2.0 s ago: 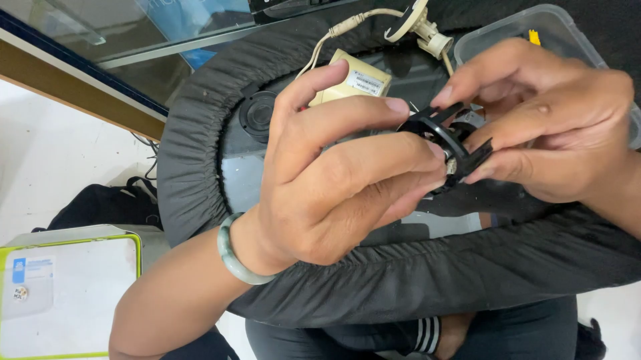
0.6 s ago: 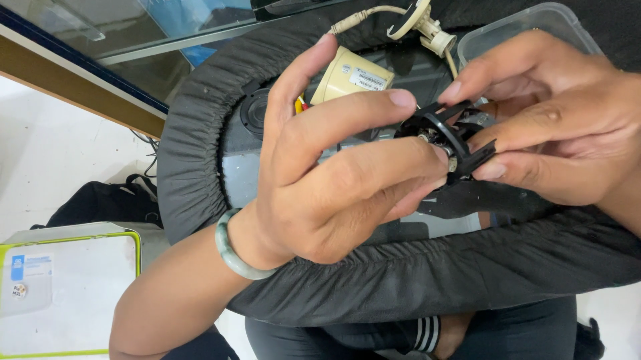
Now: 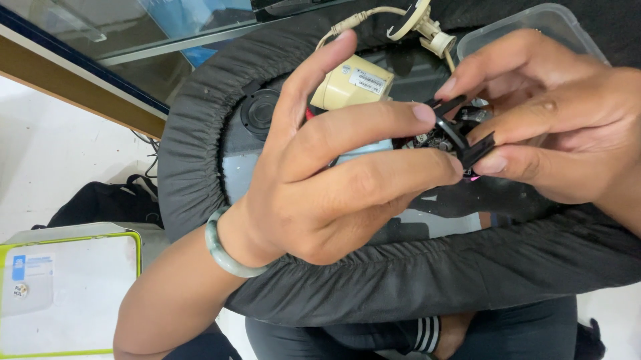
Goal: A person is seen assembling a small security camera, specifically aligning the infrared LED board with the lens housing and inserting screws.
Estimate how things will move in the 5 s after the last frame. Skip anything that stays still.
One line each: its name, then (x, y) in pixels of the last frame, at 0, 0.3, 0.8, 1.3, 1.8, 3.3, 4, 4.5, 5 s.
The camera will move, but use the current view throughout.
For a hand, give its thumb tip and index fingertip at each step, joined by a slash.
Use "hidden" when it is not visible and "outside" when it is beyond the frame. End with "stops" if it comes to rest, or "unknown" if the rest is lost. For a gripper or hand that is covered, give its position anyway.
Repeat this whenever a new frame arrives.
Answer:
black camera lens housing with circuit board: (453, 140) (452, 140) (452, 148) (446, 151) (447, 151) (450, 154) (459, 163) (460, 148) (462, 154)
left hand: (406, 155)/(448, 159) (414, 164)/(439, 153) (419, 159)/(434, 153) (410, 159)/(428, 162) (399, 163)/(430, 164) (390, 176)/(433, 167) (383, 179)/(443, 183) (401, 164)/(385, 201) (404, 182)/(433, 188)
right hand: (482, 159)/(468, 145) (479, 164)/(469, 148) (488, 167)/(470, 154) (487, 169)/(470, 158) (487, 167)/(471, 159) (497, 169)/(474, 161) (502, 169)/(479, 167) (513, 183)/(489, 159) (511, 168)/(515, 106)

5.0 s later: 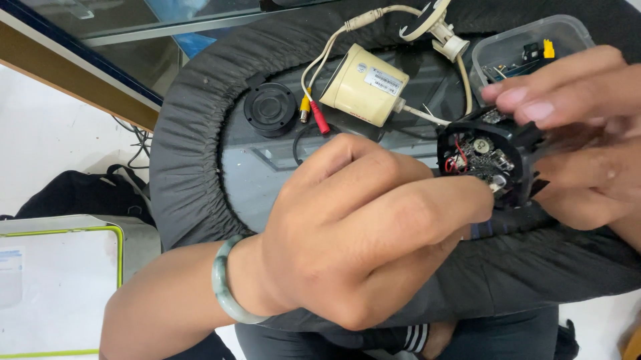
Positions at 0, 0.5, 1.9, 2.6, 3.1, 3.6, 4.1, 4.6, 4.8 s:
black camera lens housing with circuit board: (491, 162) (485, 159) (483, 140) (489, 141) (499, 146) (511, 167) (524, 192) (487, 125) (484, 124)
round infrared LED board: (493, 117) (487, 117) (492, 104) (526, 111) (535, 117) (551, 130) (556, 142) hidden hidden
left hand: (443, 190)/(476, 198) (443, 195)/(477, 198) (450, 160)/(443, 163) (447, 175)/(429, 95) (457, 178)/(457, 101) (452, 188)/(479, 143) (458, 199)/(497, 147) (453, 158)/(477, 155) (446, 145)/(432, 158)
right hand: (530, 177)/(539, 115) (527, 184)/(524, 169) (518, 178)/(493, 156) (496, 189)/(511, 173) (504, 185)/(553, 162) (518, 216)/(566, 178) (527, 228)/(581, 191) (530, 156)/(513, 141) (525, 158)/(517, 140)

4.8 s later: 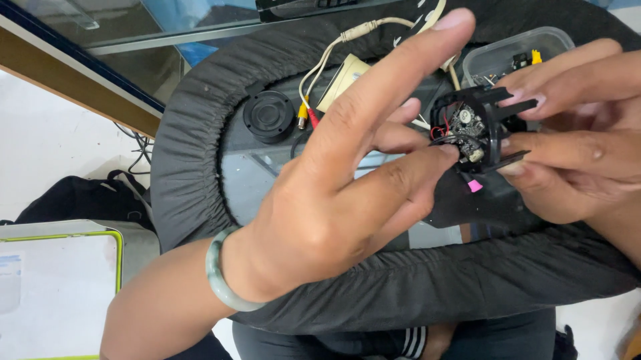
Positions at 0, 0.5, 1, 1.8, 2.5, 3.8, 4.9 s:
black camera lens housing with circuit board: (475, 130) (465, 134) (489, 169) (482, 166) (464, 156) (461, 150) (472, 147)
left hand: (438, 149)/(425, 161) (416, 171)/(494, 148) (450, 172)/(465, 146) (463, 172)/(461, 154) (419, 206)/(496, 175) (463, 182)/(451, 183) (447, 189)/(478, 174)
right hand: (516, 162)/(507, 144) (522, 178)/(509, 168) (510, 180)/(494, 172) (496, 176)/(492, 167) (497, 170)/(492, 173) (494, 168)/(488, 163) (505, 182)/(501, 169)

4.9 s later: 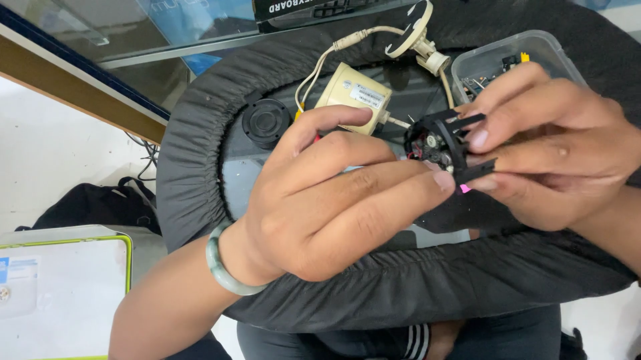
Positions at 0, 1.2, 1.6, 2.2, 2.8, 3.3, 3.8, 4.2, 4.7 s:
black camera lens housing with circuit board: (445, 148) (458, 166) (454, 168) (450, 162) (450, 154) (442, 146) (434, 139) (421, 137) (416, 142)
left hand: (410, 186)/(441, 172) (429, 182)/(416, 198) (407, 215)/(424, 209) (413, 229)/(412, 219) (417, 171)/(387, 136) (408, 167)/(370, 80) (407, 166)/(376, 80) (401, 161)/(377, 73) (396, 164)/(385, 83)
right hand: (483, 181)/(481, 168) (506, 195)/(496, 180) (505, 199)/(496, 186) (487, 194)/(487, 183) (483, 190)/(481, 176) (482, 183)/(473, 166) (462, 176)/(457, 165) (449, 174)/(449, 161) (441, 174)/(438, 156)

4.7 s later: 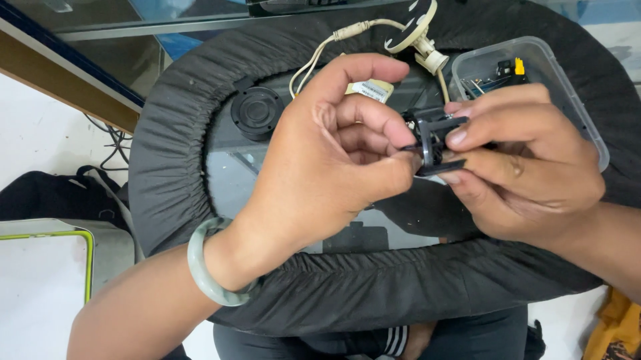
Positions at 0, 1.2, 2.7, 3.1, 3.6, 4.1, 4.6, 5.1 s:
black camera lens housing with circuit board: (433, 143) (452, 162) (437, 146) (424, 134) (445, 117) (434, 113) (433, 102) (417, 125)
round infrared LED board: hidden hidden hidden hidden hidden (452, 152) (417, 157) (404, 169)
left hand: (413, 165)/(406, 80) (421, 179)/(445, 133) (403, 170)/(397, 96) (395, 148)/(383, 83) (422, 134)/(431, 85) (403, 128)/(424, 84) (408, 118)/(413, 73) (385, 127)/(430, 94)
right hand: (455, 178)/(452, 159) (480, 178)/(478, 171) (453, 185)/(444, 172) (431, 161)/(432, 156) (440, 157)/(457, 125) (470, 121)/(473, 79) (457, 108)/(464, 71) (462, 108)/(443, 95)

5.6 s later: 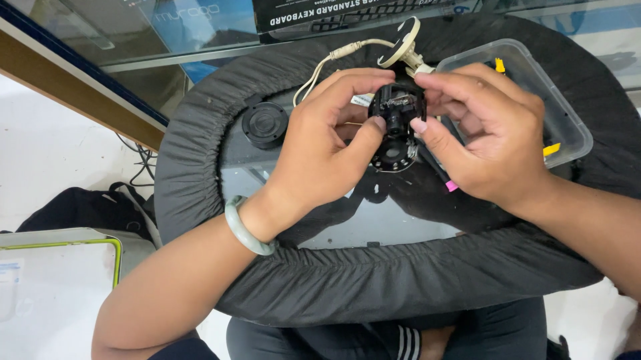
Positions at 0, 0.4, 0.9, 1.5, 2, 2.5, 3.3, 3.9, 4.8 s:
black camera lens housing with circuit board: (397, 111) (397, 117) (403, 117) (404, 110) (386, 95) (390, 76) (400, 75) (402, 95) (416, 114)
round infrared LED board: (393, 155) (392, 164) (402, 161) (414, 157) (409, 141) (434, 105) (446, 96) (452, 100) (450, 111)
left hand: (373, 118)/(391, 85) (375, 122)/(388, 102) (370, 120)/(390, 100) (379, 118)/(385, 80) (358, 105)/(370, 57) (373, 99)/(366, 44) (393, 110)/(383, 43) (399, 136)/(390, 67) (415, 159)/(411, 82)
right hand: (415, 117)/(422, 78) (417, 120)/(414, 85) (424, 116)/(419, 83) (426, 114)/(429, 83) (466, 82)/(449, 60) (407, 134)/(461, 79) (424, 131)/(469, 63) (432, 135)/(480, 69) (428, 137)/(463, 75)

